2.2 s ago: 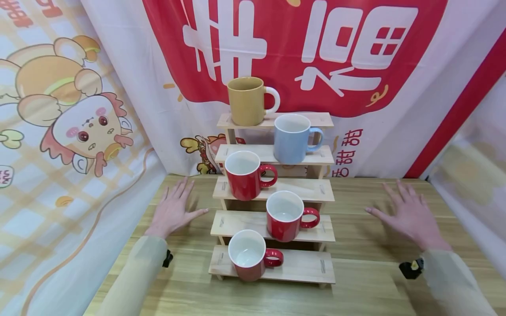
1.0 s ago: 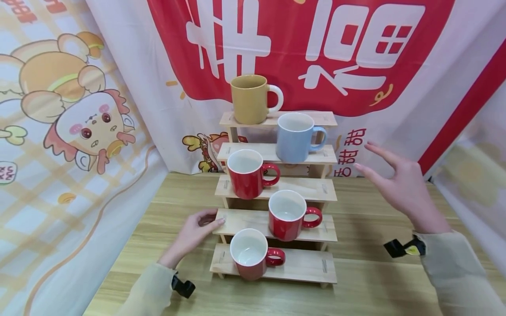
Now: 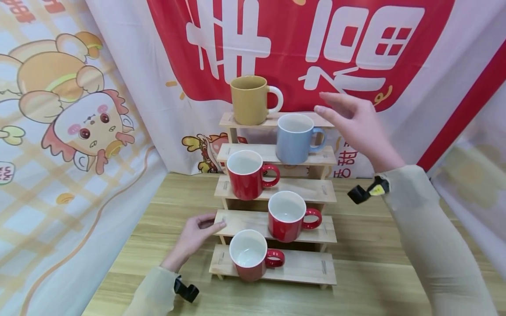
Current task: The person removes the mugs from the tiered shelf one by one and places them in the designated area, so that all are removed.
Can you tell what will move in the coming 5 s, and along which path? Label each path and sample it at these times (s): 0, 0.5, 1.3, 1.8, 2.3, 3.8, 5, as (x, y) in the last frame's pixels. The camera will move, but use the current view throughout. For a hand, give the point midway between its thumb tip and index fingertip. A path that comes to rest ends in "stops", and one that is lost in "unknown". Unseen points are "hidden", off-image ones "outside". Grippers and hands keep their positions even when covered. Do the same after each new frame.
yellow mug with white handle: (250, 100) (250, 100) (250, 101) (250, 101) (257, 96) (390, 116) (352, 185)
right hand: (314, 102) (282, 88) (265, 92) (264, 94) (273, 91) (412, 115) (362, 186)

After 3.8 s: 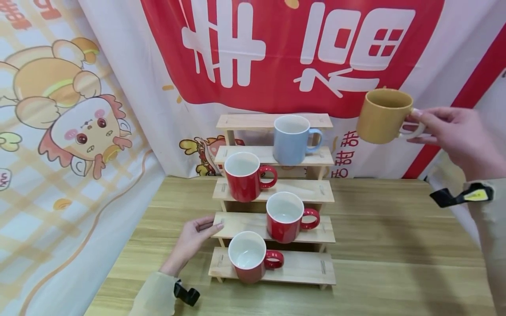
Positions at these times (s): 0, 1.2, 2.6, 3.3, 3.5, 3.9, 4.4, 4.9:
yellow mug with white handle: (383, 116) (348, 184) (345, 187) stops
right hand: (406, 114) (359, 186) (358, 175) (332, 143) (321, 136) (309, 128) (306, 130) (305, 130)

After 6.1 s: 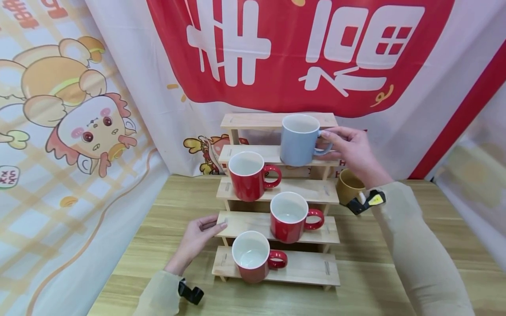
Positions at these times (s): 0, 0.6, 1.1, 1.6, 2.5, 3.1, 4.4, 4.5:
light blue mug: (300, 140) (321, 147) (351, 153) (386, 165) (408, 186) (393, 185) (384, 188) (384, 188)
right hand: (316, 133) (339, 140) (371, 148) (407, 166) (426, 190) (404, 187) (390, 193) (388, 193)

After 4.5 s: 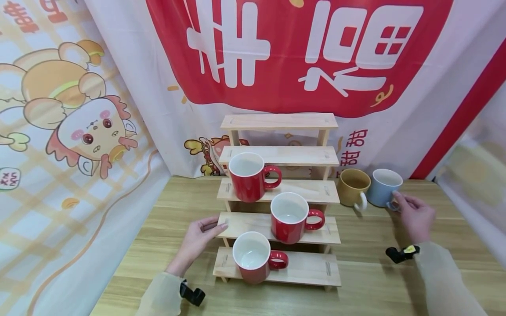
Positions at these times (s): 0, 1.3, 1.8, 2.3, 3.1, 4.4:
right hand: (389, 193) (389, 169) (340, 171) (290, 174) (262, 170) (263, 170)

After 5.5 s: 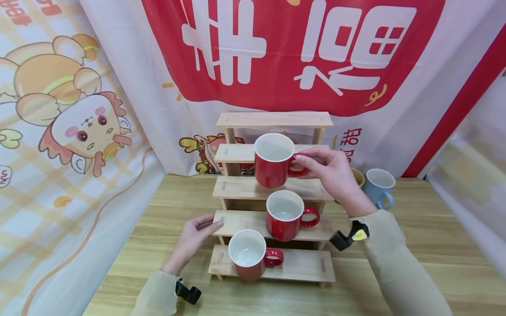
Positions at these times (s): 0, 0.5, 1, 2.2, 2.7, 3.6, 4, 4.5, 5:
red mug with white interior: (274, 160) (310, 158) (349, 166) (421, 202) (423, 195) (407, 186) (410, 188) stops
right hand: (292, 156) (329, 155) (372, 168) (445, 207) (439, 200) (418, 191) (420, 197) (428, 188) (427, 170)

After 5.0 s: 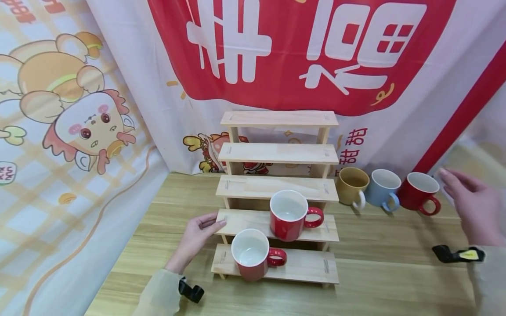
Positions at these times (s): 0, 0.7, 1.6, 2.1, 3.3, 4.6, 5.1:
red mug with white interior: (288, 215) (288, 215) (288, 215) (288, 215) (288, 215) (307, 205) (359, 183)
right hand: (435, 172) (384, 171) (342, 189) (318, 208) (305, 210) (330, 204) (385, 189)

